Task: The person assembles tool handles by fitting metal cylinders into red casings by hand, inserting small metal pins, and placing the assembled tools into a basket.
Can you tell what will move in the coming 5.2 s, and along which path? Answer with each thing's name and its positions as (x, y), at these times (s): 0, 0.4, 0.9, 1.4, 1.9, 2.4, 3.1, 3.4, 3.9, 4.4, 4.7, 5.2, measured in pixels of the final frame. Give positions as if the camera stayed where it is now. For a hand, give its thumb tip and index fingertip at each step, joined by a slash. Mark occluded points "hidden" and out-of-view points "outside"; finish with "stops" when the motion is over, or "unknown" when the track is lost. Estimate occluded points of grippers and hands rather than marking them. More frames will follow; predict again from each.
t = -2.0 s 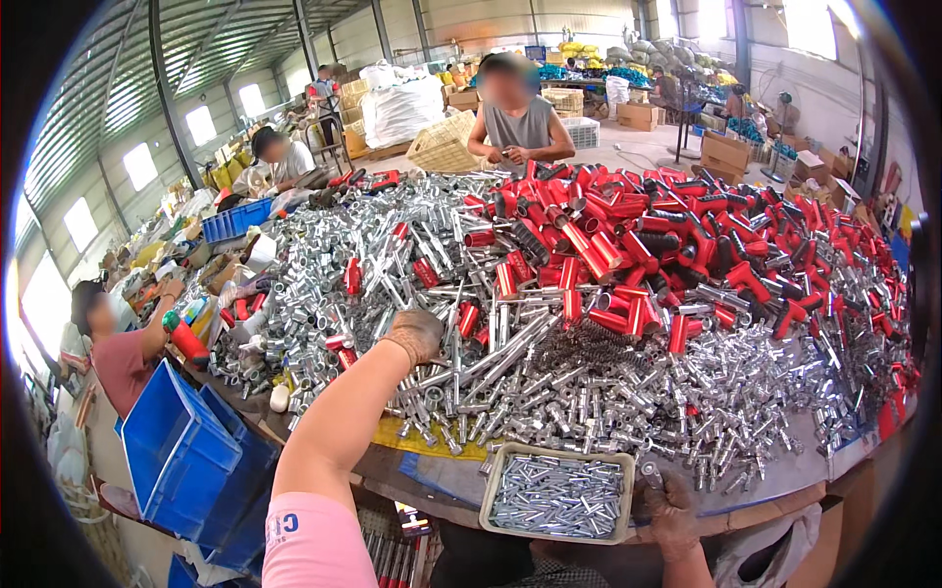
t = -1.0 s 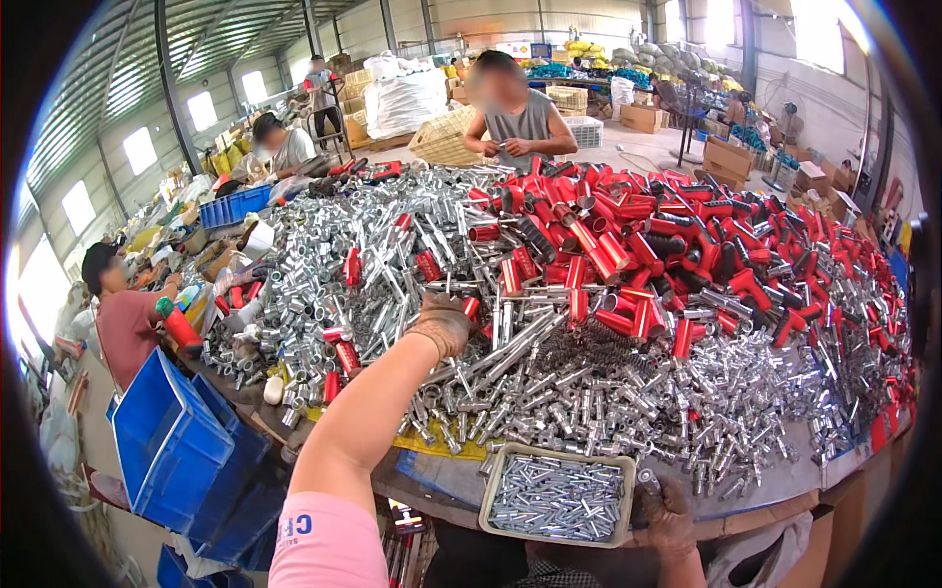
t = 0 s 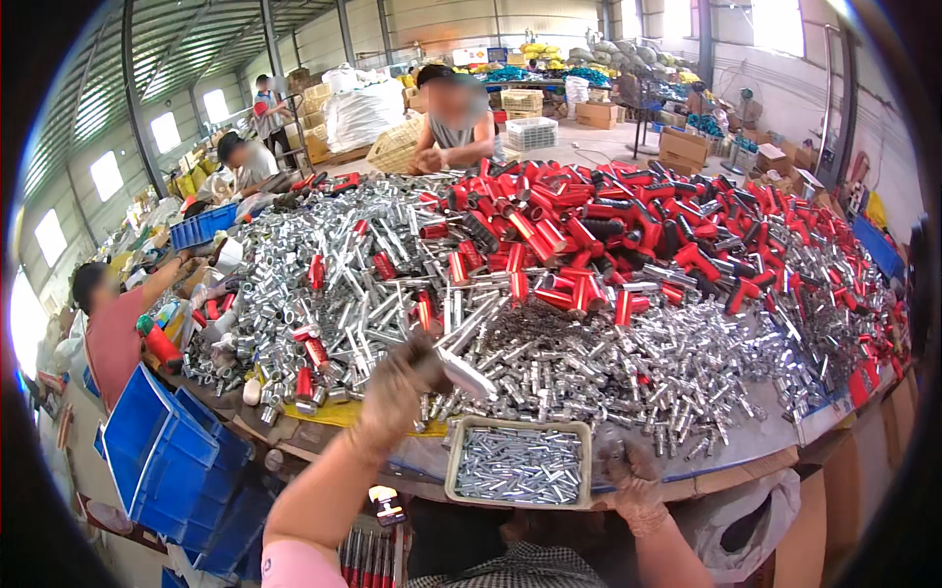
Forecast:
slim silver inner cylinder: (614, 454) (561, 522) (617, 446) (599, 475) (575, 517) (576, 521) (586, 460) (597, 452) (597, 469) (567, 537) hidden hidden
silver metal piston rod: (461, 372) (556, 508) hidden hidden hidden hidden hidden hidden hidden hidden hidden hidden
wide chrome outer tube: hidden hidden hidden hidden hidden hidden hidden (622, 270) (516, 432) (527, 532) (544, 539) (555, 549)
left hand: (443, 358)/(437, 336) (569, 532)/(567, 511) (544, 467)/(529, 434) (511, 465)/(510, 443) (556, 536)/(556, 513) (569, 519)/(551, 532) (620, 291)/(622, 275) (616, 283)/(613, 273) (490, 418)/(493, 412) (511, 508)/(514, 512) (520, 511)/(522, 525) (546, 525)/(538, 538)
right hand: (609, 459)/(607, 443) (568, 544)/(571, 482) (623, 460)/(626, 442) (613, 490)/(609, 463) (580, 538)/(575, 477) (574, 537)/(566, 490) (596, 483)/(587, 459) (615, 457)/(599, 446) (609, 486)/(598, 466) (558, 561)/(566, 502) (562, 571)/(557, 525) (559, 576)/(550, 537)

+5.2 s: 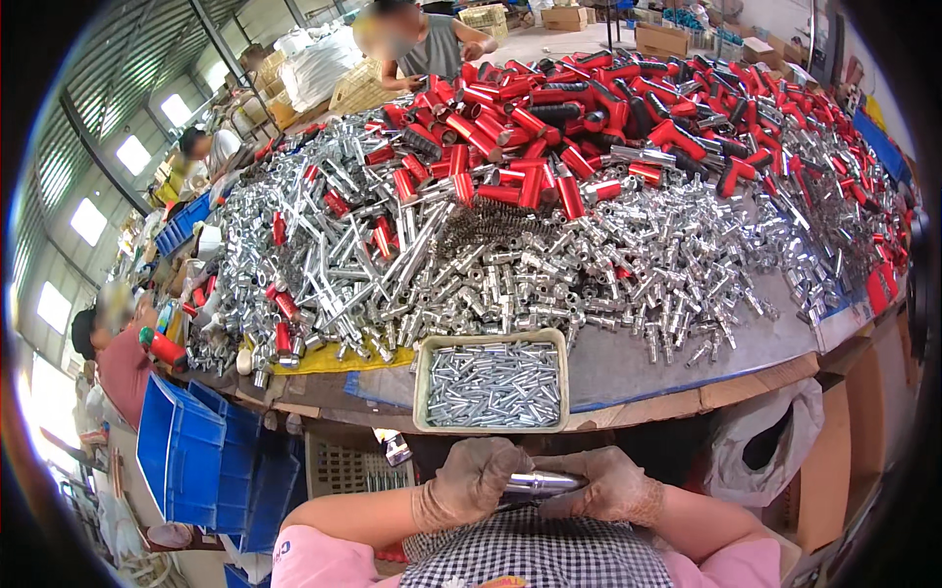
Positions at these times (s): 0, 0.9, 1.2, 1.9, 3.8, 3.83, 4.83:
wide chrome outer tube: (539, 482) (551, 450) (556, 469) (555, 492) (536, 445) (529, 456) (572, 420)
red cylindrical casing: hidden hidden hidden hidden (449, 428) (445, 426) (571, 368)
left hand: (517, 456)/(522, 469) (506, 421)/(506, 414) (537, 475)/(530, 463) (529, 505)/(539, 469) (467, 448)/(466, 403) (464, 450)/(464, 405) (437, 471)/(411, 450)
right hand: (545, 514)/(538, 466) (568, 477)/(562, 451) (552, 492)/(554, 462) (559, 512)/(560, 454) (556, 486)/(547, 446) (551, 492)/(540, 450) (565, 445)/(563, 394)

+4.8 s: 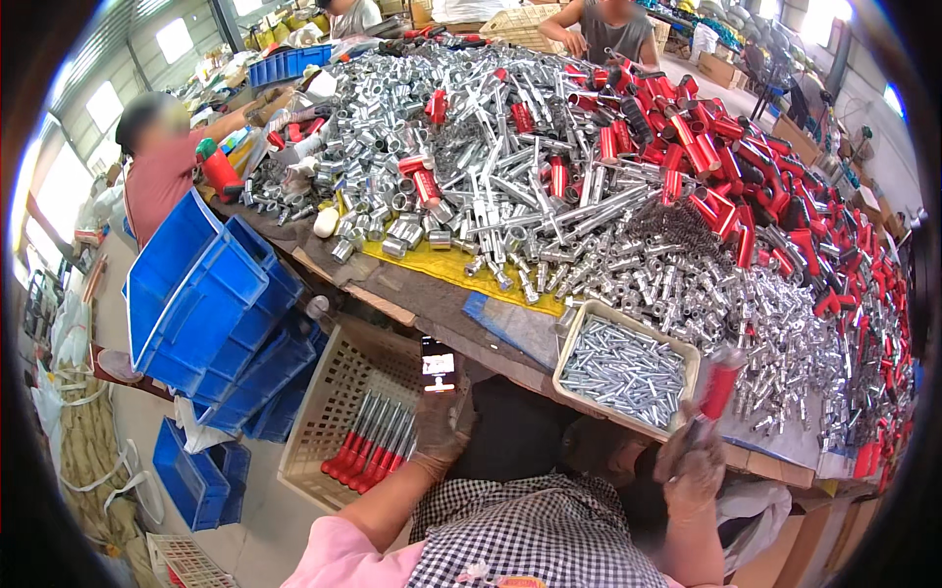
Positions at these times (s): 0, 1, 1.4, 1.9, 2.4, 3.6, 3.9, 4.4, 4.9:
wide chrome outer tube: (698, 432) (727, 372) (726, 370) (725, 373) (733, 412) hidden hidden hidden hidden
red cylindrical casing: (718, 388) (742, 327) (741, 328) (738, 329) (751, 373) (586, 430) (576, 424) (561, 431) (560, 421)
left hand: (482, 426)/(465, 394) (457, 422)/(437, 392) (455, 422)/(429, 392) (459, 422)/(434, 391) (434, 392)/(406, 363) (595, 462)/(593, 448) (587, 452)/(574, 452) (572, 456)/(564, 450) (569, 457)/(562, 434)
right hand: (698, 452)/(686, 407) (720, 383)/(719, 365) (718, 383)/(718, 361) (719, 382)/(716, 368) (721, 414)/(718, 411) (676, 244)/(679, 236) (680, 247)/(682, 234) (675, 251)/(686, 239) (668, 239)/(663, 230)

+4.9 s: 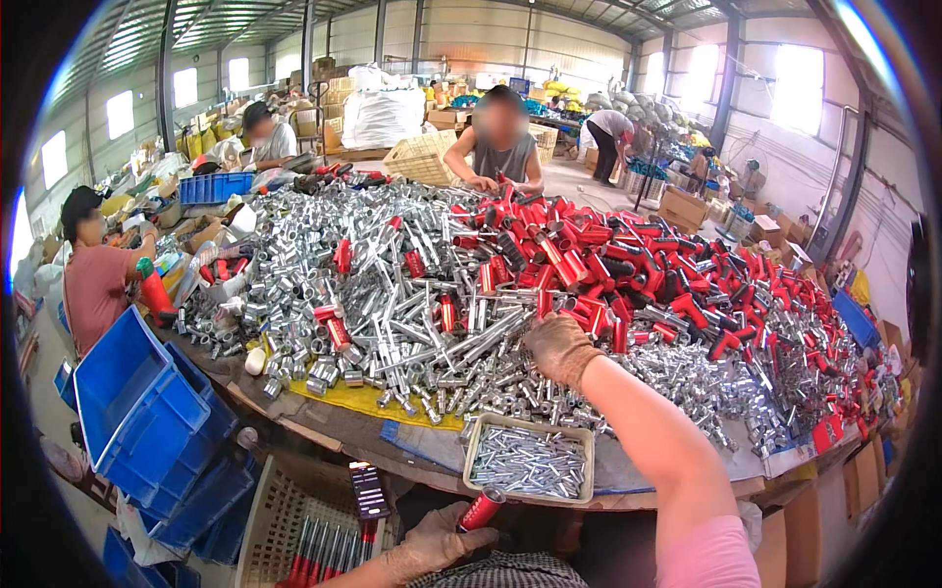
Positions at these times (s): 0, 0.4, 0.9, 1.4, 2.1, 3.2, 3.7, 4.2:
wide chrome outer tube: hidden hidden hidden hidden hidden (490, 560) (499, 483) (485, 511)
red cylindrical casing: (481, 510) (473, 496) (455, 462) (429, 437) (432, 441) (550, 553) (556, 509) (542, 532)
dark coil spring: hidden (540, 326) (476, 446) hidden hidden hidden hidden hidden
red and black pistol-grip handle: hidden hidden hidden (509, 228) (621, 260) (634, 517) (608, 549) (601, 561)
left hand: (496, 536)/(487, 521) (489, 517)/(478, 502) (467, 472)/(445, 467) (440, 452)/(431, 438) (447, 457)/(435, 450) outside/(513, 577) (520, 486)/(525, 475) (509, 522)/(505, 508)
right hand: (547, 346)/(543, 340) (550, 339)/(549, 337) (476, 463)/(444, 420) (493, 257)/(516, 218) (633, 309)/(612, 274) (611, 550)/(594, 544) (606, 530)/(575, 528) (586, 557)/(575, 536)

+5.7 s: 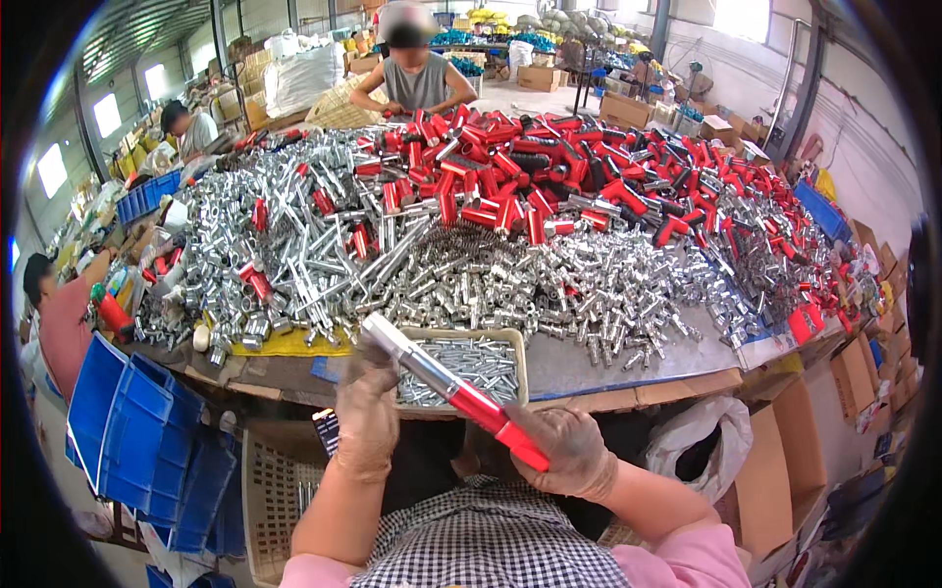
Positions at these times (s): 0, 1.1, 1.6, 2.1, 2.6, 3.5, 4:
wide chrome outer tube: (427, 369) (459, 475) hidden hidden hidden (496, 479) (490, 478)
stepped silver nozzle fitting: hidden (620, 344) (491, 459) (522, 445) (515, 439) hidden hidden
short chrome end cap: hidden hidden hidden (738, 312) (732, 288) (524, 461) (513, 465)
left hand: (391, 360)/(384, 331) (457, 477)/(485, 470) (519, 466)/(524, 433) (531, 463)/(523, 456) (527, 458)/(528, 436) (522, 497)/(509, 484) (517, 495)/(510, 476)
right hand: (512, 453)/(509, 402) (615, 357)/(616, 341) (518, 457)/(499, 444) (723, 311)/(737, 316) (740, 293)/(732, 285) (524, 495)/(553, 460) (540, 466)/(500, 444)

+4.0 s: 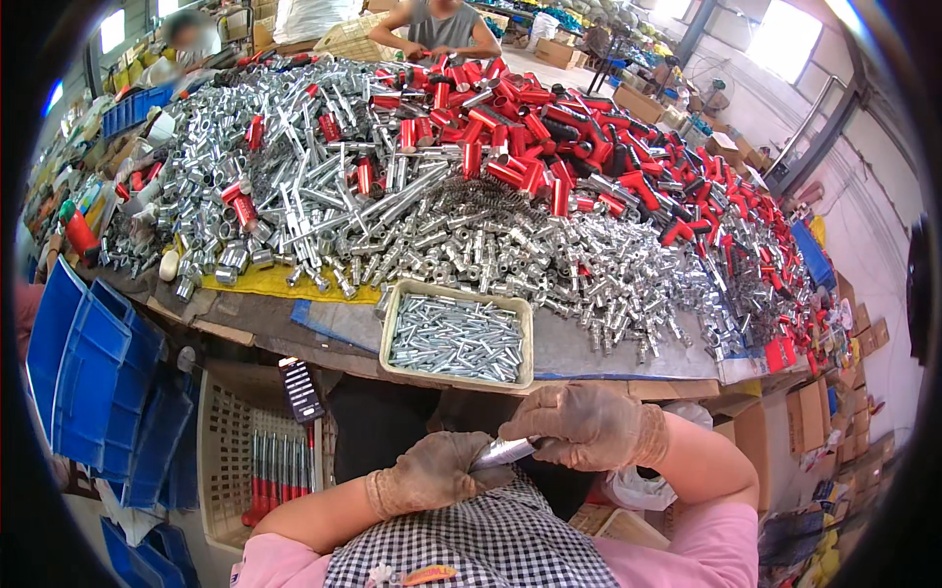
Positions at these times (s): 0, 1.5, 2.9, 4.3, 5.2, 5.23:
wide chrome outer tube: (480, 460) (469, 450) (468, 443) (432, 424) hidden hidden
short chrome end cap: (511, 450) (499, 439) (499, 425) (450, 395) hidden hidden
left hand: (510, 481)/(499, 459) (502, 467)/(496, 455) (500, 463)/(478, 451) (459, 434)/(455, 425) (498, 455)/(509, 453) (496, 456)/(506, 453)
right hand: (543, 455)/(505, 428) (536, 438)/(491, 411) (506, 450)/(501, 373) (488, 452)/(483, 393) (509, 451)/(503, 449) (508, 449)/(501, 448)

